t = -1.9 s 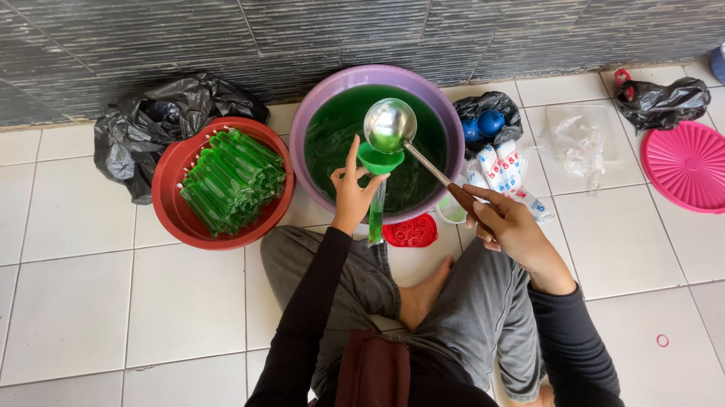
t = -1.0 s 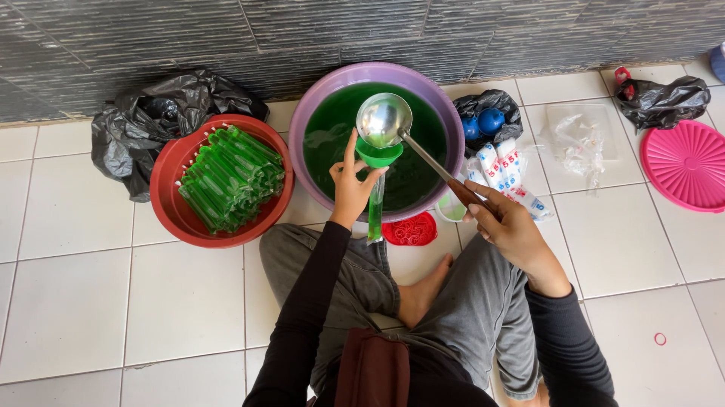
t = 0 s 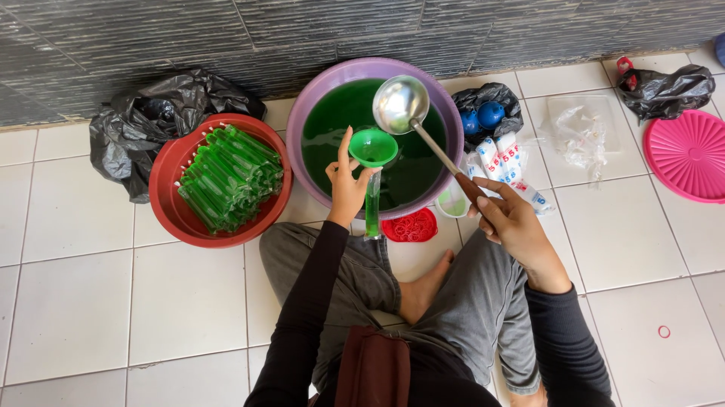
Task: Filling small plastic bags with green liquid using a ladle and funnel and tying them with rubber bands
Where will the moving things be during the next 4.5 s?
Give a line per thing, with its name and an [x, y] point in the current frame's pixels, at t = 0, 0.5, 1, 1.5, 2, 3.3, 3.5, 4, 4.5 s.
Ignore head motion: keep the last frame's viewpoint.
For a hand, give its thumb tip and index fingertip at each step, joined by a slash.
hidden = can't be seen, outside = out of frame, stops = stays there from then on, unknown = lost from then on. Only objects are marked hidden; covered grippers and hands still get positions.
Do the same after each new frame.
metal ladle with wooden handle: [436, 150] [423, 149] [449, 161] [435, 167] [476, 221] [424, 234] stops
green plastic funnel: [373, 148] [371, 151] [363, 145] [380, 156] [431, 171] [456, 205] [452, 201] [470, 198] [467, 196]
narrow clear plastic bag: [373, 206] [370, 205] [370, 204] [371, 209] [423, 208] [432, 227] [433, 230] [433, 223] [432, 213]
left hand: [380, 166]/[348, 131] [370, 168]/[344, 138] [373, 165]/[336, 124] [387, 177]/[357, 132] [431, 192]/[412, 144] [445, 213]/[438, 208] [443, 212]/[435, 208] [452, 210]/[452, 203] [444, 199]/[445, 181]
right hand: [482, 200]/[476, 181] [474, 211]/[471, 184] [481, 205]/[480, 188] [455, 225]/[458, 205] [464, 263]/[479, 253] [474, 186]/[466, 177] [470, 181]/[463, 173] [491, 190]/[484, 185] [485, 203]/[487, 203]

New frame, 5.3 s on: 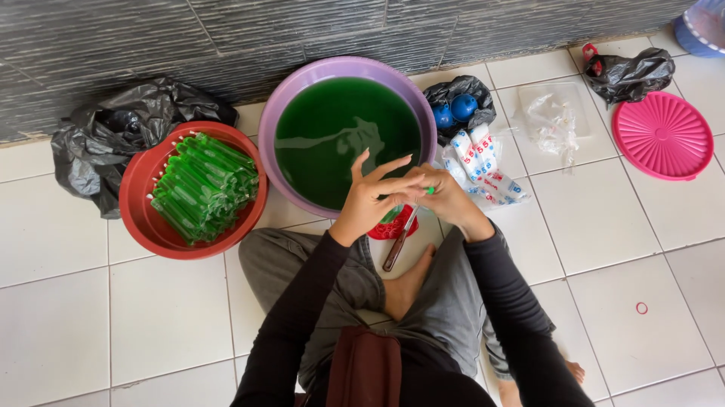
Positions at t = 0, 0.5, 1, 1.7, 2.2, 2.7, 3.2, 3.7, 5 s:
green plastic funnel: [429, 189] [419, 192] [440, 193] [441, 199] stops
narrow clear plastic bag: [393, 210] [381, 211] [383, 227] [368, 219] [376, 239] [383, 248] [394, 179] [422, 257] [380, 205]
red rubber band: hidden hidden hidden hidden [395, 227] [397, 226] [413, 185] hidden hidden
left hand: [412, 201]/[418, 178] [396, 209]/[390, 202] [383, 217]/[380, 226] [373, 220]/[375, 223] [388, 232]/[380, 236] [400, 243]/[393, 243] [395, 174]/[390, 181] [439, 199]/[425, 201] [390, 202]/[389, 207]
right hand: [399, 195]/[394, 190] [387, 200]/[388, 193] [427, 205]/[432, 208] [402, 214]/[406, 212] [390, 229]/[390, 226] [399, 219]/[394, 223] [510, 214]/[505, 237] [458, 151]/[459, 161] [352, 254]/[343, 248]

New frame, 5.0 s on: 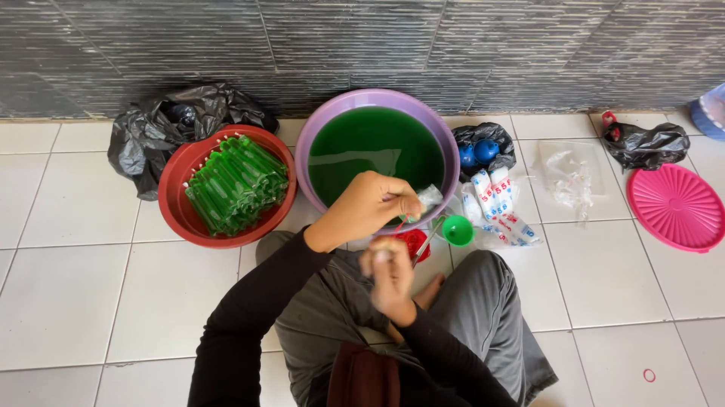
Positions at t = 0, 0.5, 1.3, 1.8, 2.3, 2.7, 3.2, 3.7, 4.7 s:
narrow clear plastic bag: [417, 208] [394, 196] [378, 228] [374, 241] [384, 216] [397, 215] [399, 220] [401, 222] [386, 204]
red rubber band: hidden hidden hidden hidden hidden hidden [408, 212] [403, 209] [395, 201]
left hand: [427, 205]/[424, 212] [401, 211]/[395, 215] [380, 223]/[386, 227] [370, 219]/[377, 223] [385, 200]/[387, 203] [410, 210]/[403, 214] [405, 206]/[402, 202] [410, 222]/[412, 208] [386, 206]/[393, 209]
right hand: [380, 254]/[372, 248] [382, 252]/[385, 220] [371, 249]/[366, 253] [414, 240]/[403, 254] [408, 226]/[399, 209] [396, 221]/[389, 216] [404, 217]/[402, 218] [408, 216]/[404, 210] [395, 202]/[421, 171]

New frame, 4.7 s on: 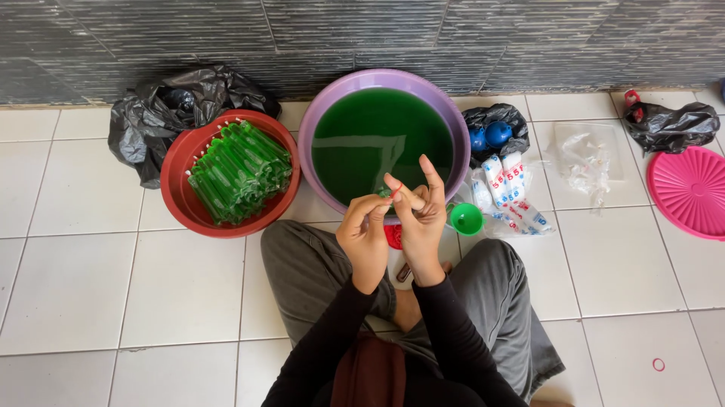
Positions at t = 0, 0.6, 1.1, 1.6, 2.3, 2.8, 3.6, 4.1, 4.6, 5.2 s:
narrow clear plastic bag: [386, 196] [396, 216] [403, 217] [391, 223] [264, 186] hidden hidden hidden hidden hidden
narrow clear plastic bag: hidden hidden hidden hidden hidden hidden hidden hidden [489, 222] [470, 237]
red rubber band: [397, 192] [409, 199] [409, 202] [387, 205] [246, 167] hidden hidden hidden hidden hidden
left hand: [386, 198]/[394, 202] [392, 205]/[376, 194] [393, 207]/[383, 195] [370, 202]/[359, 193] [270, 188]/[259, 186] [230, 164]/[228, 148] [332, 210]/[339, 192] [460, 235]/[472, 226] [473, 231]/[483, 227] [484, 228]/[487, 234]
right hand: [396, 192]/[424, 159] [397, 202]/[420, 162] [403, 202]/[424, 192] [396, 212]/[403, 181] [278, 216]/[285, 196] [237, 170]/[225, 157] [350, 236]/[346, 221] [495, 244]/[492, 233] [497, 222]/[502, 227] [466, 251]/[469, 250]

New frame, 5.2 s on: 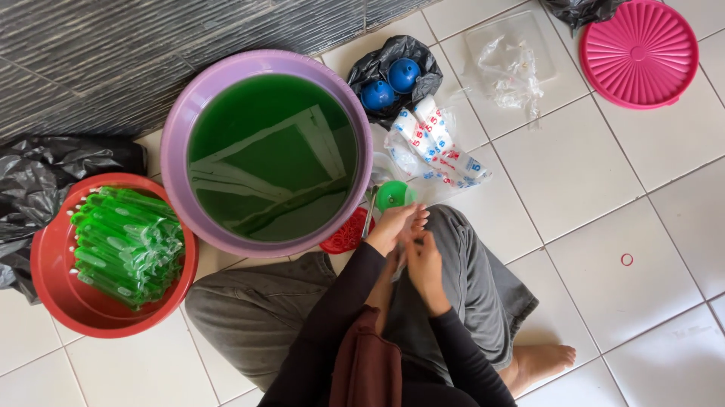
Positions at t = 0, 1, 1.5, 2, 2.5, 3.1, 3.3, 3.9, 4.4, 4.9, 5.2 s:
green plastic funnel: [394, 197] [394, 197] [395, 202] [390, 202] [389, 210] [346, 246] [314, 272] [294, 290] [295, 290] [285, 296] [279, 297]
narrow clear plastic bag: [408, 220] hidden hidden [279, 265] [284, 282] [329, 276] [305, 303] [279, 310] [282, 306] [284, 301] [289, 315]
left hand: [420, 203]/[427, 206] [321, 288]/[316, 288] [287, 248]/[272, 248] [282, 271]/[271, 264] [280, 287]/[271, 280] [320, 289]/[324, 279] [300, 299]/[300, 292] [270, 302]/[282, 295] [269, 299]/[286, 297] [272, 297]/[288, 296] [298, 307]/[289, 292]
right hand: [406, 243]/[410, 238] [382, 231]/[383, 222] [394, 220]/[396, 210] [392, 219]/[396, 217] [391, 227]/[397, 224] [359, 259]/[364, 259] [335, 286]/[340, 285] [317, 301]/[323, 301] [320, 300]/[327, 302] [310, 304]/[317, 306] [301, 313]/[303, 311]

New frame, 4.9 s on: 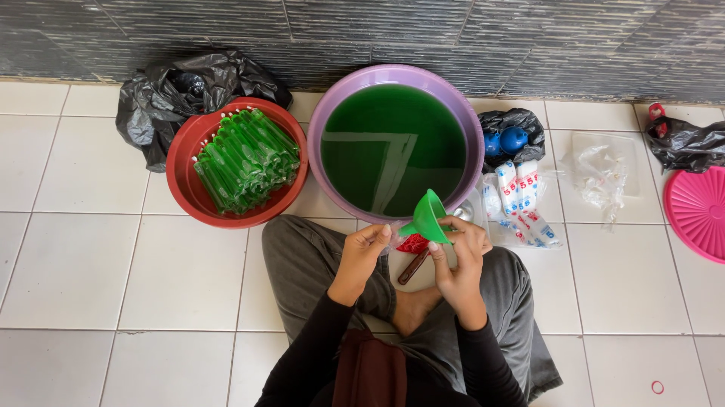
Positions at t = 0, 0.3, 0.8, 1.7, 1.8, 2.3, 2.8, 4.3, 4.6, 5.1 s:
metal ladle with wooden handle: [424, 254] [424, 254] [424, 254] [460, 168] [455, 146] [433, 134] [435, 163] [469, 164] [453, 161] [436, 172]
green plastic funnel: [428, 217] [409, 223] [362, 236] [373, 220] [375, 219] [377, 226] [378, 216] [398, 161] [394, 156] [388, 146]
narrow clear plastic bag: [392, 237] [391, 250] hidden hidden hidden [362, 245] [368, 239] [386, 212] [388, 208] [384, 201]
left hand: [386, 229]/[395, 236] [402, 246]/[399, 232] [362, 257]/[350, 230] [371, 242]/[364, 211] [372, 241]/[365, 209] [373, 247]/[369, 213] [374, 234]/[367, 199] [393, 185]/[381, 136] [394, 179]/[377, 130] [394, 169]/[374, 122]
right hand: [432, 238]/[435, 243] [412, 247]/[417, 245] [422, 255]/[438, 257] [457, 215]/[469, 203] [452, 189]/[465, 178] [442, 160]/[449, 160] [459, 179]/[457, 185] [474, 224]/[482, 210] [458, 200]/[463, 188] [448, 194]/[448, 188]

